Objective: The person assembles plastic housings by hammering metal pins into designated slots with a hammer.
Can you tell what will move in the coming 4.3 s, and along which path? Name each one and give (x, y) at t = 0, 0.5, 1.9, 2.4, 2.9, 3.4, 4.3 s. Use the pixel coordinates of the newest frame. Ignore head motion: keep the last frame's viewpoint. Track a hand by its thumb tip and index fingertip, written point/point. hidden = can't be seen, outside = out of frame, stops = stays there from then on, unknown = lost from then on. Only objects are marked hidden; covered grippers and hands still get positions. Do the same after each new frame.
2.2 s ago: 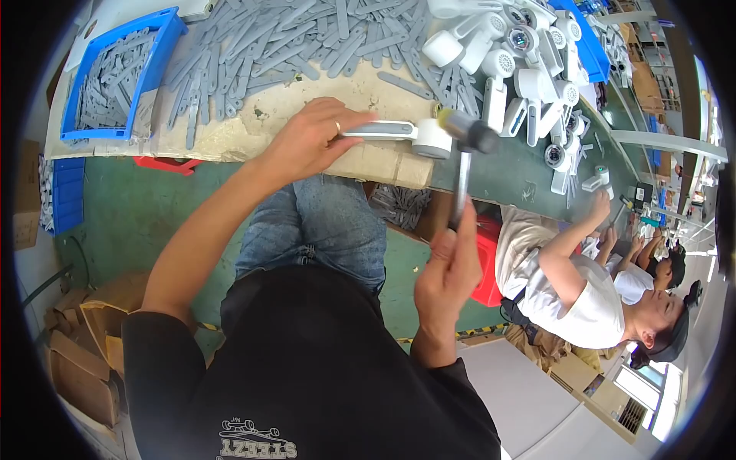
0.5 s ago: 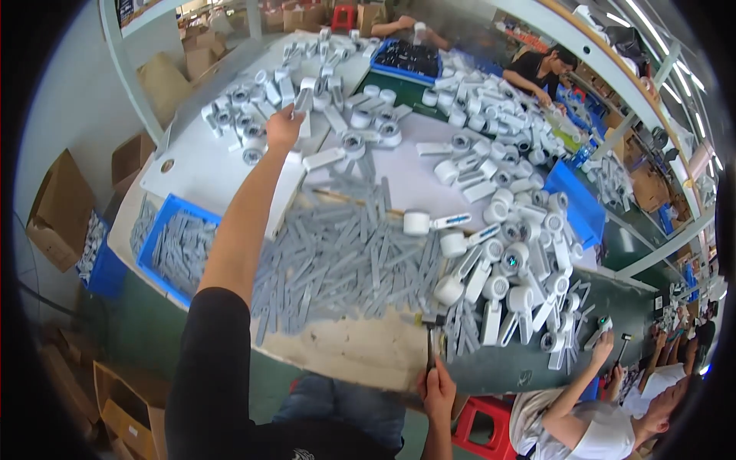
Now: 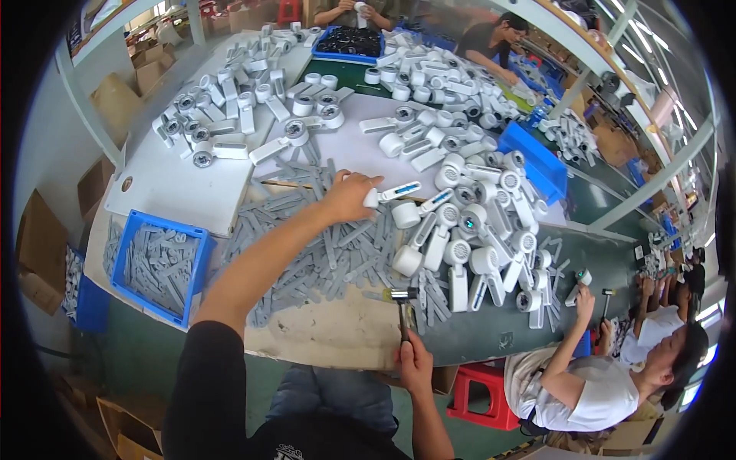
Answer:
small mallet with yellow tip: (404, 320) (405, 310) (414, 318) (409, 306) (390, 302) (394, 304) (403, 357)
white handheld fan housing: (389, 194) (338, 329) (361, 337) (349, 325) (352, 325) stops
gray plastic cover strip: hidden hidden (370, 342) (365, 328) stops
left hand: (367, 210)/(376, 179) (314, 334)/(337, 315) (359, 353)/(365, 332) (343, 334)/(348, 310) (343, 332)/(349, 322) (344, 332)/(354, 323) (346, 328)/(368, 326)
right hand: (402, 345)/(402, 331) (398, 338)/(415, 309) (388, 349)/(390, 338) (386, 330)/(387, 327) (381, 330)/(384, 325) (378, 330)/(378, 324) (412, 384)/(416, 362)

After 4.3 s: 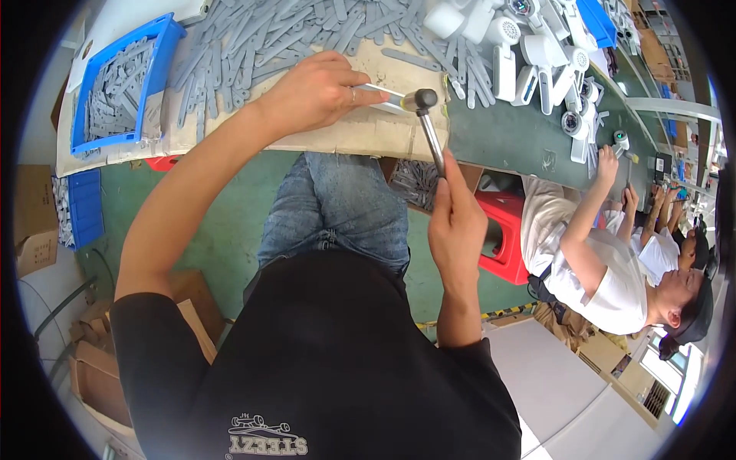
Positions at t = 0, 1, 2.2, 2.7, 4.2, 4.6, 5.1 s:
small mallet with yellow tip: (434, 144) (485, 147) (463, 143) (400, 137) (421, 122) (420, 117) (414, 87)
white handheld fan housing: (370, 94) (410, 105) (410, 104) (412, 103) outside stops
white handheld fan housing: outside outside outside outside outside outside (370, 98)
left hand: (355, 101)/(387, 96) (369, 118)/(394, 93) (372, 115)/(387, 71) (376, 116)/(373, 49) outside outside (317, 113)/(357, 71)
right hand: (444, 184)/(451, 151) (481, 190)/(487, 160) (452, 187)/(466, 150) (422, 186)/(426, 146) (427, 146)/(425, 124) (410, 141)/(426, 112) (405, 121)/(419, 98)

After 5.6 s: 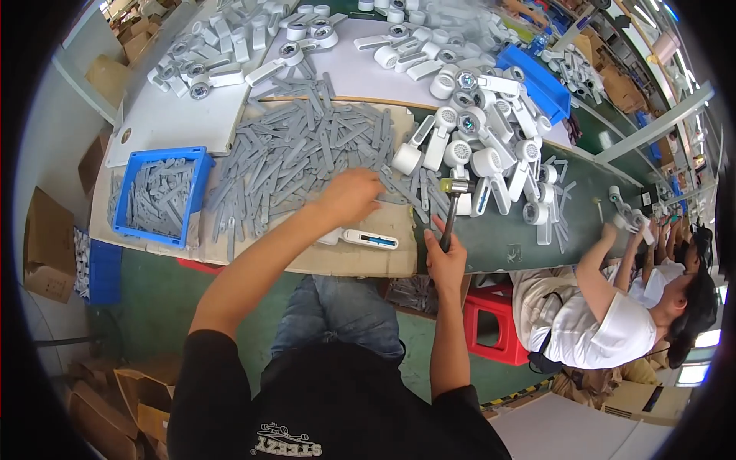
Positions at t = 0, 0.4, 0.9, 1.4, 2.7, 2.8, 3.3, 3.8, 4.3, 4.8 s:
small mallet with yellow tip: (451, 214) (450, 217) (455, 220) (398, 223) (412, 213) (415, 221) (429, 261) (445, 244) (417, 247) (403, 247)
white handheld fan housing: (354, 237) (354, 237) (355, 236) (353, 235) (364, 234) (363, 235) (365, 233) (371, 234) (375, 224) (377, 225)
gray plastic cover strip: (389, 198) (381, 197) (407, 233) (364, 238) (371, 237) (372, 239) (375, 238) (373, 257) (358, 233) (357, 233)
left hand: (370, 208)/(378, 192) (381, 203)/(375, 201) (348, 241)/(349, 210) (352, 243)/(355, 213) (362, 242)/(378, 238) (362, 240)/(378, 237) (361, 239)/(377, 235) (367, 244)/(378, 242) (345, 247)/(356, 229) (346, 246)/(355, 231)
right hand: (425, 233)/(431, 219) (421, 236)/(422, 226) (422, 240)/(421, 234) (389, 243)/(388, 233) (394, 241)/(393, 234) (410, 254)/(411, 241) (425, 293)/(429, 272) (443, 281)/(446, 259) (422, 289)/(427, 265) (416, 284)/(420, 258)

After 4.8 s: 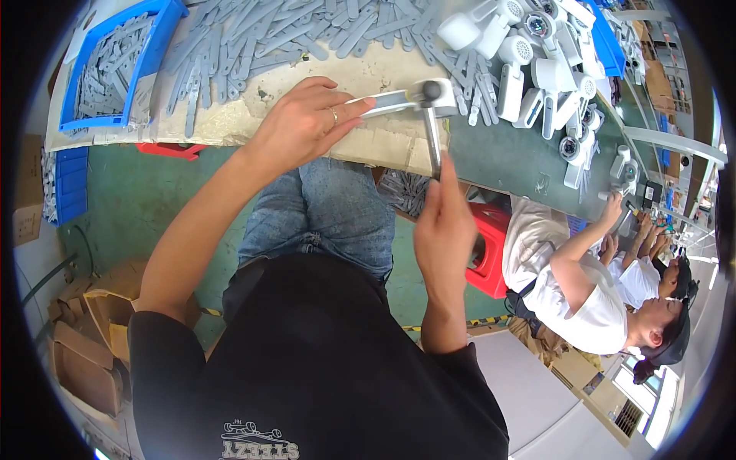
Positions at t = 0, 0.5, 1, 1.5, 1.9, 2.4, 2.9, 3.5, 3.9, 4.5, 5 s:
small mallet with yellow tip: (434, 136) (486, 151) (464, 142) (500, 148) (469, 139) (417, 140) (392, 139) (501, 85) (493, 90) (478, 115) (475, 121)
white handheld fan housing: (403, 100) (399, 102) (408, 98) (404, 97) (405, 100) (397, 98) (403, 96) (405, 82) (399, 99) hidden hidden
left hand: (353, 120)/(371, 100) (349, 122)/(369, 102) (351, 109)/(376, 90) (349, 109)/(373, 90) (350, 110)/(373, 92) (351, 114)/(355, 50) (356, 114)/(350, 45) (364, 89)/(365, 67) (357, 107)/(374, 90) unknown
right hand: (442, 189)/(454, 156) (466, 207)/(481, 173) (446, 193)/(462, 162) (469, 199)/(485, 167) (453, 188)/(467, 158) (425, 196)/(437, 156) (394, 191)/(401, 149) (488, 111)/(485, 96) (478, 116)/(475, 101) (465, 144)/(464, 130) (461, 145)/(463, 132)

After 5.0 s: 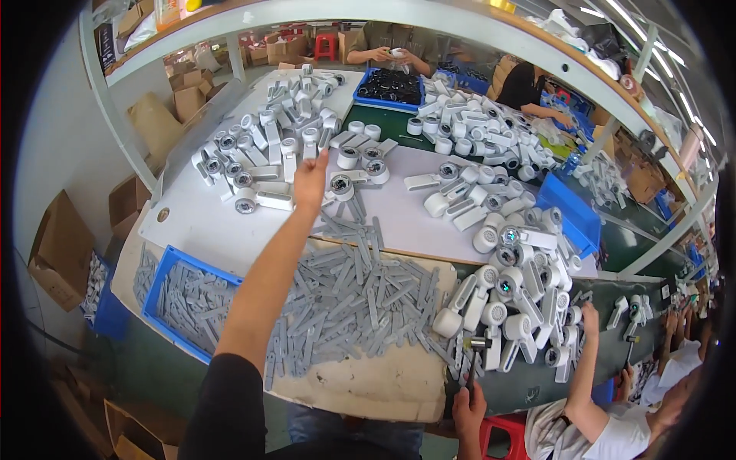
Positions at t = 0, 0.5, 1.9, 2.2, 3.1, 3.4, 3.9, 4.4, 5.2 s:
small mallet with yellow tip: (473, 368) (477, 351) (489, 367) (489, 357) (478, 341) (487, 340) (515, 358) (529, 361) (477, 358)
white handheld fan housing: (455, 308) (455, 308) (455, 308) (455, 308) (455, 308) (455, 308) (457, 307) (380, 359) (382, 383)
left hand: (323, 154)/(320, 169) (332, 311)/(327, 335) (308, 360)/(307, 383) (313, 366)/(313, 389) (327, 366)/(332, 376) (346, 361)/(349, 363) (453, 326)/(453, 297) (346, 335)/(357, 339) (371, 388)/(383, 374)
right hand: (461, 389)/(464, 377) (464, 369)/(460, 359) (462, 383)/(470, 371) (474, 377)/(482, 372) (476, 362)/(482, 357) (482, 361)/(485, 360) (489, 368)/(485, 366) (497, 371)/(495, 368) (443, 379)/(442, 374)

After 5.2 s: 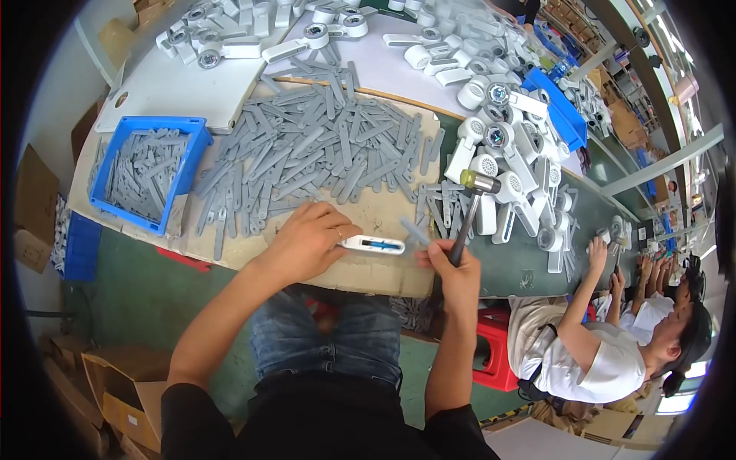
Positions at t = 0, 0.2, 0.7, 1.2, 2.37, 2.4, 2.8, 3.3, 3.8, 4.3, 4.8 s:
small mallet with yellow tip: (468, 219) (437, 208) (482, 198) (447, 227) (415, 221) (415, 220) (435, 270) (435, 278) (439, 275) (447, 272) (439, 265)
white handheld fan housing: (357, 243) (349, 248) (359, 243) (358, 243) (362, 245) (363, 243) (363, 240) (361, 240) (363, 250) (389, 239) (387, 239)
gray plastic cover strip: (419, 235) (402, 236) (435, 211) (389, 247) (372, 246) (372, 244) (378, 244) (376, 243) (379, 259) (373, 240) (371, 241)
left hand: (343, 253)/(357, 231) (334, 255)/(350, 241) (347, 253)/(366, 234) (349, 253)/(360, 222) (348, 250)/(373, 247) (348, 250)/(374, 247) (351, 244)/(378, 243) (353, 245)/(376, 242) (361, 258)/(378, 250) (348, 257)/(365, 239) (351, 259)/(366, 244)
right hand: (429, 244)/(427, 240) (418, 238)/(416, 236) (451, 225)/(450, 221) (411, 254)/(410, 248) (387, 250)/(386, 245) (388, 249)/(387, 244) (441, 308)/(445, 279) (434, 315)/(440, 287) (443, 310)/(447, 285) (448, 319)/(457, 291) (439, 318)/(446, 291)

